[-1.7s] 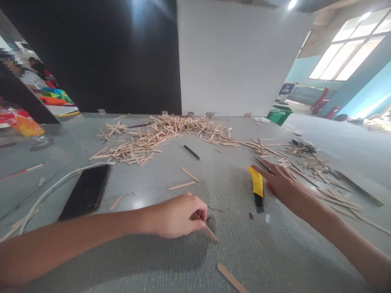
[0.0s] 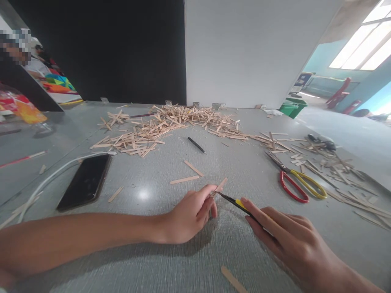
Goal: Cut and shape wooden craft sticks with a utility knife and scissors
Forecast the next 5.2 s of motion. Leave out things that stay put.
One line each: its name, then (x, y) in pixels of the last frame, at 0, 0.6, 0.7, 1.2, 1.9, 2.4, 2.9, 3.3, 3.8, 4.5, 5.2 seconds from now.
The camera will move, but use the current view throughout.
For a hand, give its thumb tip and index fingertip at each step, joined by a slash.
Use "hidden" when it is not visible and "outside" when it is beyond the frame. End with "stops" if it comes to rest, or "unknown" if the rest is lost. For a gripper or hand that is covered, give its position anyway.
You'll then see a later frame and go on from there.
yellow and black utility knife: (249, 212) (262, 209) (262, 207) (256, 208) (255, 212) (250, 210) (250, 214) (250, 221) (267, 223) (276, 251) (275, 249)
wooden craft stick: (220, 187) (227, 197) (227, 196) (220, 188) (226, 188) (231, 191) (232, 198) (236, 211) (238, 205) (231, 197) (231, 194)
left hand: (219, 197)/(218, 209) (223, 205)/(233, 203) (223, 205)/(233, 202) (222, 198)/(221, 197) (225, 196)/(226, 209) (229, 200)/(229, 215) (227, 204)/(225, 222) (224, 217)/(223, 234) (229, 210)/(227, 227) (229, 207)/(227, 222) (228, 205)/(223, 224)
right hand: (254, 221)/(243, 200) (258, 210)/(244, 200) (257, 208)/(244, 199) (249, 209)/(239, 198) (247, 216)/(252, 224) (240, 211)/(247, 227) (242, 214)/(246, 223) (250, 228)/(248, 235) (244, 217)/(256, 235) (235, 215)/(250, 238) (235, 213)/(242, 235)

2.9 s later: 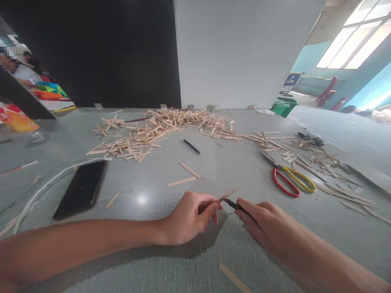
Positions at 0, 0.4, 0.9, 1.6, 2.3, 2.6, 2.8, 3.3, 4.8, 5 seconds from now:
yellow and black utility knife: (239, 209) (241, 216) (252, 216) (259, 239) (258, 237) (253, 239) (249, 246) (251, 239) (250, 219) (247, 214)
wooden craft stick: (226, 196) (230, 208) (231, 203) (225, 196) (224, 193) (223, 191) (222, 189) (223, 185) (227, 193) (228, 194)
left hand: (221, 202)/(220, 220) (218, 215)/(219, 232) (223, 208)/(222, 224) (222, 205)/(222, 219) (221, 203)/(218, 221) (222, 201)/(219, 217) (223, 201)/(218, 220) (224, 196)/(221, 218) (226, 204)/(221, 222) (227, 203)/(221, 220)
right hand: (236, 211)/(240, 220) (244, 224)/(243, 231) (238, 214)/(249, 230) (229, 212)/(243, 233) (229, 211)/(236, 231) (225, 211)/(238, 231) (223, 211)/(224, 229) (225, 205)/(230, 227) (230, 212)/(234, 226) (231, 210)/(237, 225)

